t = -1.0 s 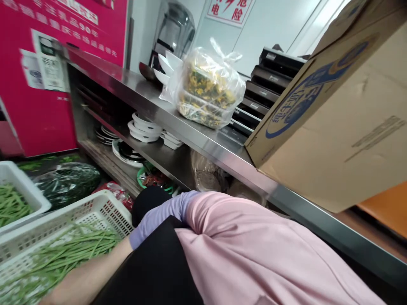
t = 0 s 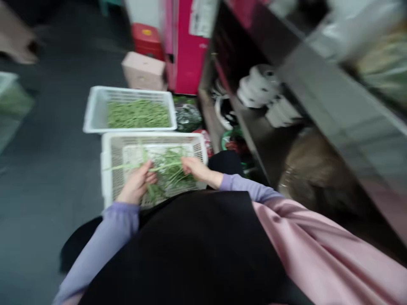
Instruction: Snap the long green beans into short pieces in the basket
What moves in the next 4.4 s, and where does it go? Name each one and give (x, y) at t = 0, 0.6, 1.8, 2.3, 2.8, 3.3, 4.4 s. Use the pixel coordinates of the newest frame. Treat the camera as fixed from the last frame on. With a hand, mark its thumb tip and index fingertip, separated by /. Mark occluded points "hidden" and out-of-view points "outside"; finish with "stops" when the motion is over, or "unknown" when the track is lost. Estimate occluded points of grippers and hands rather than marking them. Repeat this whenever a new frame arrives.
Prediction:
bunch of green beans: hidden (137, 185) (173, 209) (153, 190) (155, 181) (147, 188) (147, 186)
right hand: (174, 156)/(181, 168) (149, 197)/(158, 199) (170, 209)/(181, 203) (163, 186)/(175, 188) (160, 166)/(168, 172) (151, 177)/(163, 178) unknown

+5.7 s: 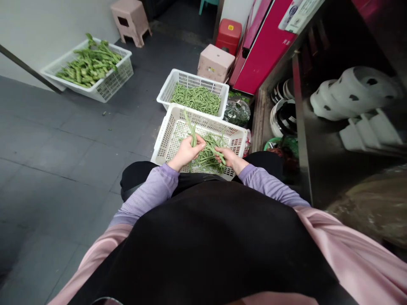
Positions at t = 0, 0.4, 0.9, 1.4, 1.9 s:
bunch of green beans: (198, 142) (208, 143) (185, 141) (192, 143) (196, 149)
left hand: (207, 144)/(203, 144) (201, 150)/(205, 147) (194, 124)/(188, 128) (195, 131)/(188, 134) (203, 132)/(197, 141)
right hand: (210, 144)/(215, 149) (201, 144)/(205, 149) (198, 143)/(209, 146) (195, 158)/(203, 154) (195, 150)/(203, 153)

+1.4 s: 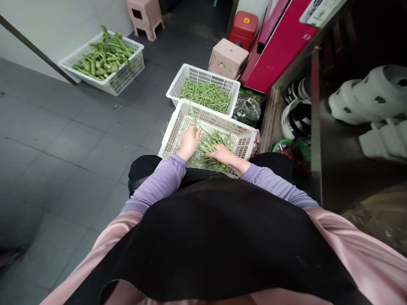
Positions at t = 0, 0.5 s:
left hand: (203, 128)/(196, 131) (211, 129)/(204, 138)

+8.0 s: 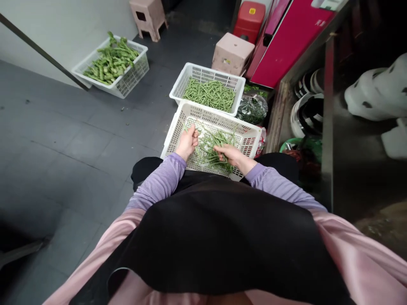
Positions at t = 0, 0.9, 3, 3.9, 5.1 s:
bunch of green beans: (220, 153) (205, 148) (227, 140) (221, 141) (220, 153)
left hand: (197, 124)/(195, 133) (196, 125)/(204, 132) (203, 152)/(201, 145) (218, 145)/(217, 150) (208, 131)/(204, 132)
right hand: (209, 146)/(215, 149) (198, 151)/(203, 151) (222, 138)/(223, 137) (214, 137)/(221, 138) (211, 147)/(214, 153)

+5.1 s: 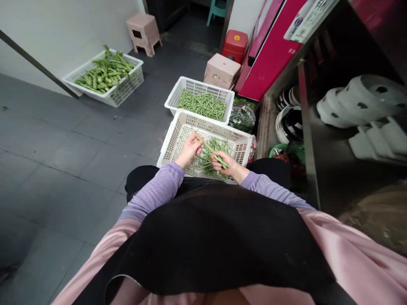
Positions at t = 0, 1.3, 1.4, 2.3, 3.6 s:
bunch of green beans: (218, 158) (220, 167) (220, 171) (214, 149) (214, 155)
left hand: (206, 138)/(202, 139) (212, 169)/(213, 169) (211, 174)/(215, 173) (203, 150)/(201, 156) (205, 135)/(201, 142)
right hand: (209, 153)/(212, 158) (208, 165)/(213, 166) unknown

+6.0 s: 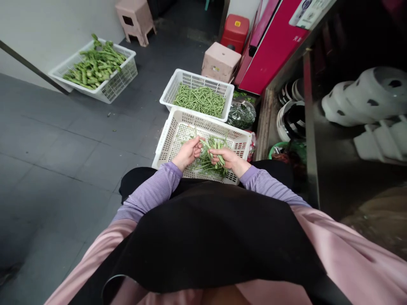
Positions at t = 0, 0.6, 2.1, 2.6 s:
left hand: (202, 134)/(204, 141) (209, 154)/(209, 160) (199, 137)/(194, 142) (211, 147)/(205, 153)

